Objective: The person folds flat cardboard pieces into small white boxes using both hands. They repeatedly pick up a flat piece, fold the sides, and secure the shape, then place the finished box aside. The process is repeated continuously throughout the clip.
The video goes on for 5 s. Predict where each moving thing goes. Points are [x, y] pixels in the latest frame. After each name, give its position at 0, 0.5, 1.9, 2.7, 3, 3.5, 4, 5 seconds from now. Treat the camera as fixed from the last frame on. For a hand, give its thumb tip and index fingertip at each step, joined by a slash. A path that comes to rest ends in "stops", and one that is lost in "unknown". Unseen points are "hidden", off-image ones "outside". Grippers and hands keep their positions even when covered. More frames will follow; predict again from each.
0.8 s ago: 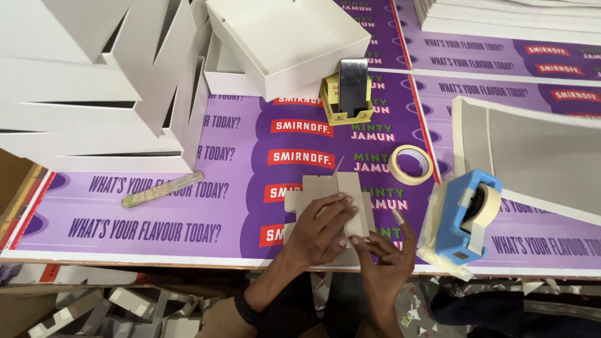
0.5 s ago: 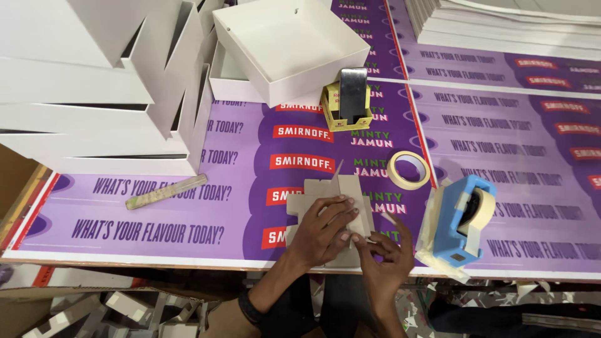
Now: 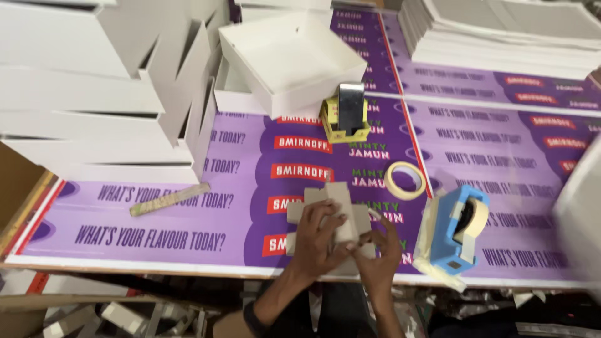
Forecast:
small grey cardboard box piece: [338, 220] [339, 214] [349, 217] [352, 290] [347, 276] [336, 224] [337, 219] [346, 214]
left hand: [351, 239]/[341, 216] [320, 250]/[316, 227] [354, 255]/[359, 232] [321, 278]/[322, 224] [344, 271]/[339, 243] [350, 254]/[355, 233] [355, 247]/[352, 239] [353, 244]/[352, 234]
right hand: [348, 242]/[375, 216] [348, 249]/[369, 220] [360, 251]/[382, 230] [396, 301]/[393, 275] [373, 284]/[383, 262] [357, 247]/[356, 242] [360, 253]/[362, 244] [475, 244]/[473, 245]

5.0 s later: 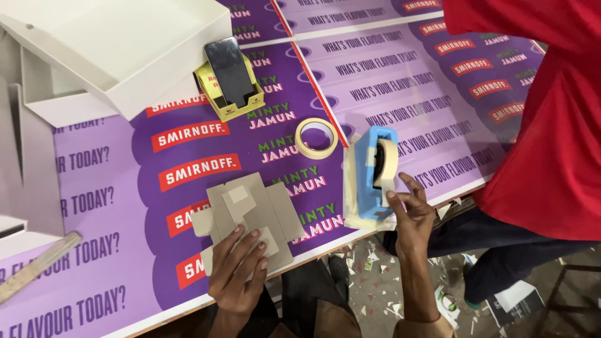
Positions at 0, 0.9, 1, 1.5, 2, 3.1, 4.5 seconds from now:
small grey cardboard box piece: [248, 223] [246, 222] [243, 221] [247, 220] [247, 237] [248, 234] [235, 229]
left hand: [266, 254]/[261, 245] [263, 254]/[259, 243] [262, 254]/[258, 243] [265, 257]/[264, 245] [265, 287]/[255, 260] [258, 296]/[248, 243] [261, 274]/[261, 255]
right hand: [390, 196]/[388, 198] [391, 198]/[409, 177] [386, 190]/[416, 168] [403, 223]/[416, 219] [284, 271]/[336, 233] [279, 255]/[296, 219] [266, 262]/[270, 224]

